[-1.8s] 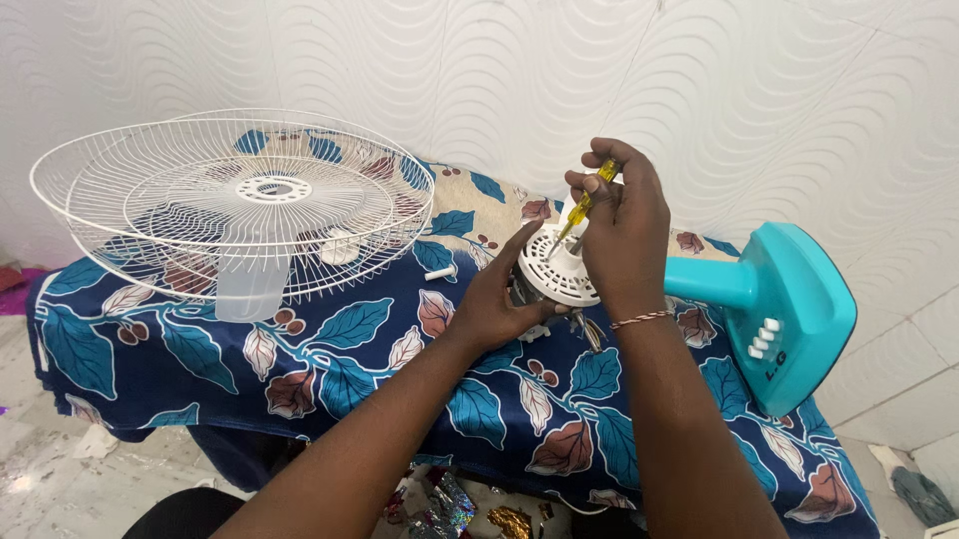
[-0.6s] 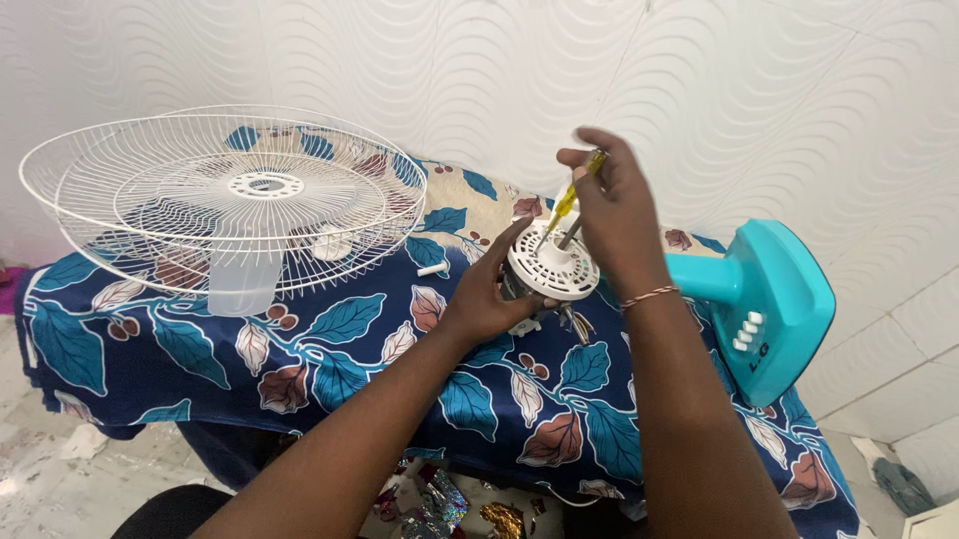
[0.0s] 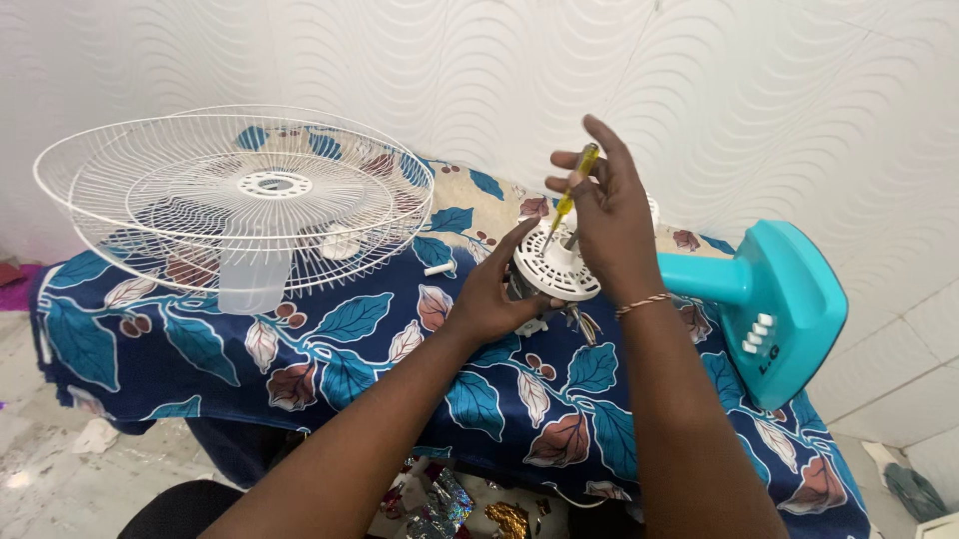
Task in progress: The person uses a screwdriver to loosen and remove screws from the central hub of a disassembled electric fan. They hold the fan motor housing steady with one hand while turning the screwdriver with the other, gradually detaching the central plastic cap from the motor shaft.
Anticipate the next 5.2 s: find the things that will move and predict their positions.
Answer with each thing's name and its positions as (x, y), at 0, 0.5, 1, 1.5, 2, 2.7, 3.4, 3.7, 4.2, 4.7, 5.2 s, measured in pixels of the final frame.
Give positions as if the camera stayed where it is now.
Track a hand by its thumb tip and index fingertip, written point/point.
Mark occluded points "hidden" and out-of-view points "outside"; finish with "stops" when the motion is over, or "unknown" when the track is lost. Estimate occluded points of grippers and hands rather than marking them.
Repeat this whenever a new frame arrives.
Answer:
yellow-handled screwdriver: (571, 192) (564, 195) (581, 225) (585, 235) stops
left hand: (555, 308)/(534, 218) (557, 308)/(534, 217) (547, 300)/(531, 221) (531, 268)/(534, 257) (546, 259)/(539, 230) (548, 254)/(540, 232) (537, 257)/(531, 246) (541, 256)/(524, 237) (485, 252)/(467, 260) (473, 256)/(463, 272) (546, 220)/(548, 217)
right hand: (565, 176)/(579, 127) (585, 174)/(583, 132) (545, 226)/(563, 204) (548, 236)/(564, 214) (551, 239)/(563, 215) (551, 237)/(565, 213) (550, 238)/(565, 214) (551, 240)/(562, 215) (555, 238)/(567, 214) (554, 235)/(567, 209) (563, 245)/(565, 208)

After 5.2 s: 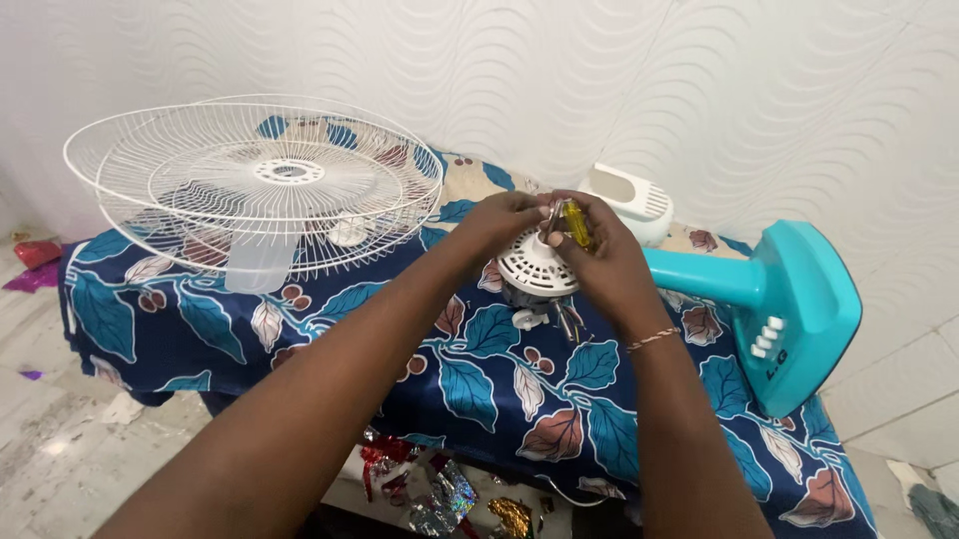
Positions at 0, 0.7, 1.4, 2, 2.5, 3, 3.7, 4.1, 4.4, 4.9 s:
yellow-handled screwdriver: (574, 225) (599, 243) (588, 213) (577, 181) (580, 185) (575, 184) (571, 184) (571, 186) (568, 187) (557, 184)
round white vented motor cap: (539, 260) (543, 256) (549, 259) (556, 272) (555, 269) (551, 265) stops
left hand: (543, 212)/(547, 210) (540, 278)/(506, 212) (549, 310)/(539, 248) (548, 321)/(542, 259) (548, 318)/(540, 257) (549, 312)/(537, 252) stops
right hand: (553, 236)/(558, 200) (580, 239)/(569, 243) (605, 232)/(600, 238) (583, 148)/(579, 138) (588, 153)/(583, 147) (575, 161)/(581, 133) (584, 157)/(587, 132) (581, 160)/(584, 132) (560, 170)/(574, 144) (544, 173)/(551, 134)

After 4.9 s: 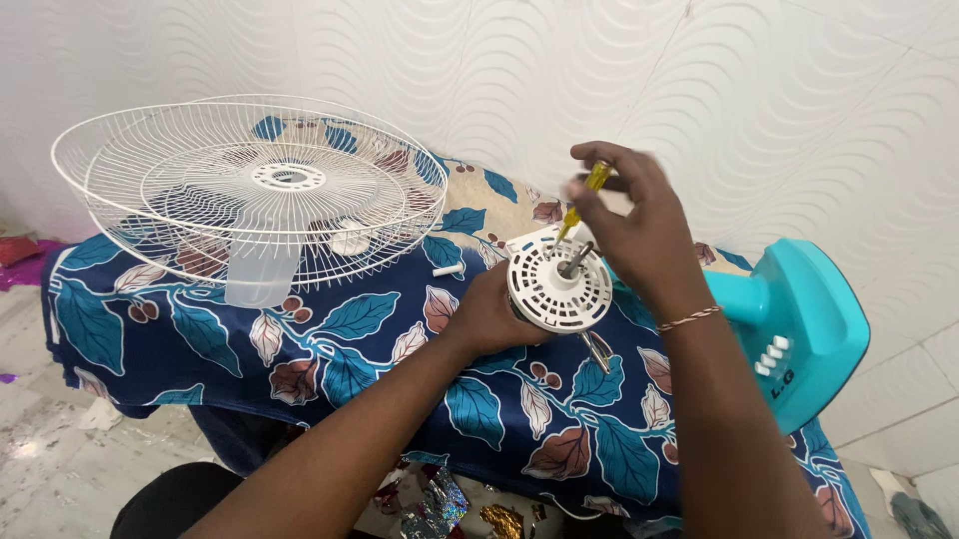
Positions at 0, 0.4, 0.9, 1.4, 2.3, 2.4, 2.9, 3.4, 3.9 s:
yellow-handled screwdriver: (578, 205) (580, 205) (579, 206) (589, 206) (561, 240) (557, 236) (555, 225) (543, 235) (537, 233)
right hand: (566, 193)/(574, 153) (569, 193)/(582, 150) (570, 186)/(582, 143) (586, 177)/(599, 127) (553, 274)/(589, 253) (555, 276)/(589, 246) (558, 261)/(588, 258) (551, 269)/(579, 259) (549, 263)/(572, 249)

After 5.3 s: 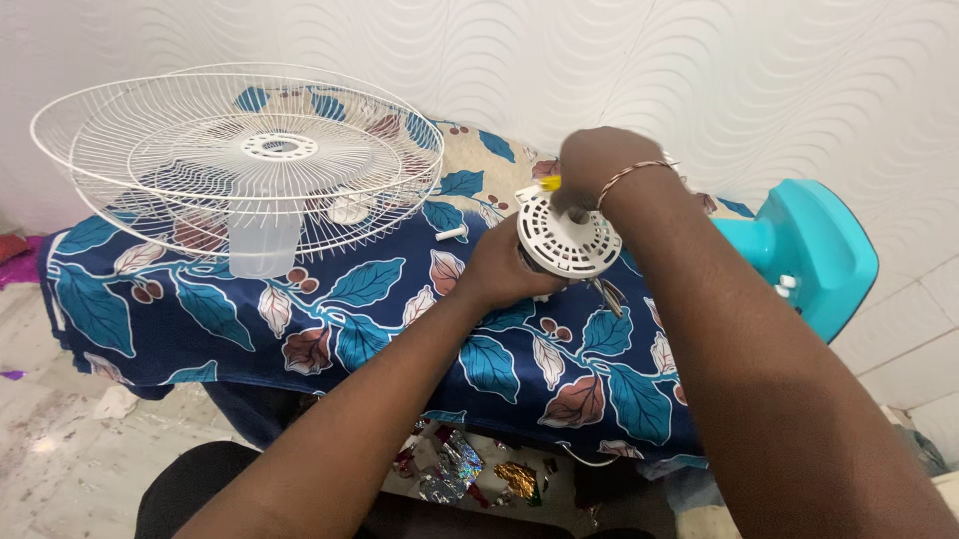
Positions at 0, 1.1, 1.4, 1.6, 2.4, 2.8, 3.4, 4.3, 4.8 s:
yellow-handled screwdriver: (551, 183) (577, 142) (580, 145) (580, 141) (581, 146) (585, 145) (585, 147) (588, 147) (624, 176)
left hand: (567, 284)/(555, 222) (565, 287)/(554, 223) (565, 285)/(555, 219) (566, 284)/(555, 218) (566, 285)/(554, 221) (567, 282)/(512, 168) (565, 288)/(543, 176) stops
right hand: (568, 216)/(584, 192) (560, 119)/(574, 109) (565, 118)/(581, 108) (567, 117)/(583, 104) (568, 122)/(585, 110) (570, 119)/(592, 108) (578, 123)/(599, 78) (584, 135)/(605, 81) (635, 160)/(662, 130)

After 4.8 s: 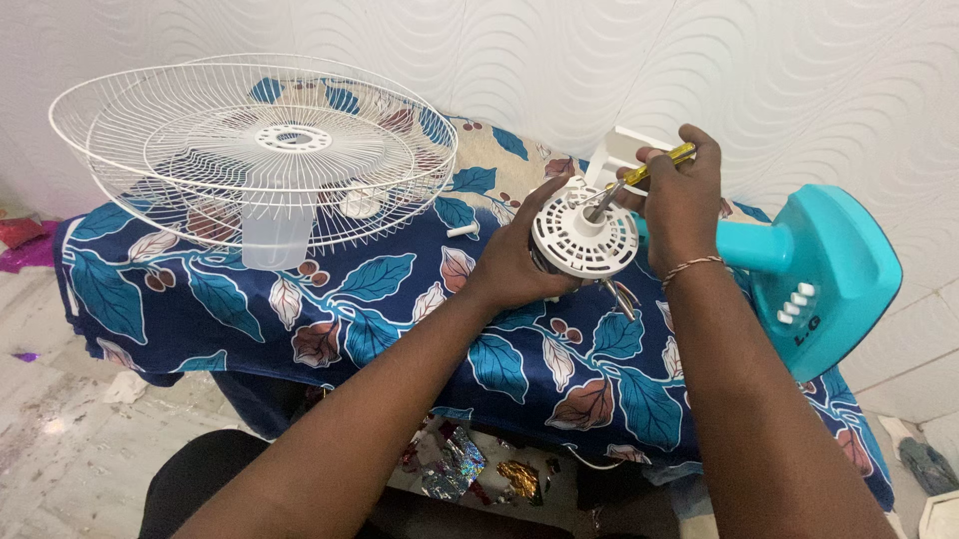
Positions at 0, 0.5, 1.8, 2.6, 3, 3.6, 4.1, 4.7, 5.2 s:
yellow-handled screwdriver: (640, 172) (640, 176) (639, 178) (646, 203) (695, 228) (633, 235) stops
left hand: (585, 287)/(559, 174) (583, 284)/(563, 176) (551, 202)/(561, 198) (566, 199)/(569, 198) (560, 196)/(569, 186) (568, 199)/(575, 189) (577, 192)/(583, 185) (568, 198)/(581, 177) (573, 188)/(579, 164)
right hand: (652, 156)/(680, 125) (646, 155)/(675, 132) (644, 158)/(676, 143) (657, 184)/(683, 186) (701, 213)/(736, 197) (615, 219)/(616, 221) (603, 228)/(614, 219) stops

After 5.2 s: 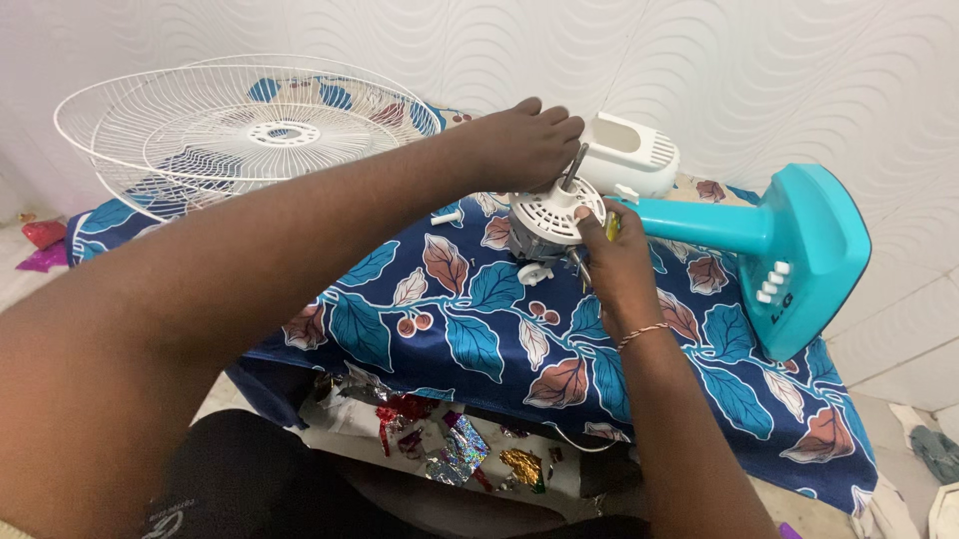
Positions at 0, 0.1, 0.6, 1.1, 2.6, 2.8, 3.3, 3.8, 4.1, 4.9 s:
yellow-handled screwdriver: (611, 225) (614, 226) (612, 227) (616, 234) (618, 192) (612, 195) (612, 193) (625, 178) (629, 148) (701, 174)
round white vented motor cap: (557, 210) (558, 210) (557, 203) (561, 209) (551, 212) (550, 216) (553, 213) (561, 195) (564, 170) (618, 153)
metal fan motor with shaft: (542, 244) (543, 244) (543, 244) (545, 249) (545, 248) (544, 254) (537, 239) (540, 230) (543, 224) (548, 219)
left hand: (552, 176)/(557, 152) (553, 171)/(557, 148) (486, 192)/(470, 196) (475, 206)/(467, 205) (575, 277)/(509, 174) (572, 277)/(492, 179) (548, 259)/(498, 176) (559, 258)/(536, 198) (559, 256)/(536, 196) (572, 257)/(545, 189)
right hand: (582, 213)/(595, 205) (582, 212)/(594, 206) (582, 216)/(594, 208) (584, 219)/(596, 212) (583, 194)/(578, 200) (588, 191)/(577, 206) (591, 189)/(582, 212) (601, 174)/(592, 196) (606, 144)/(600, 170) (674, 166)/(665, 158)

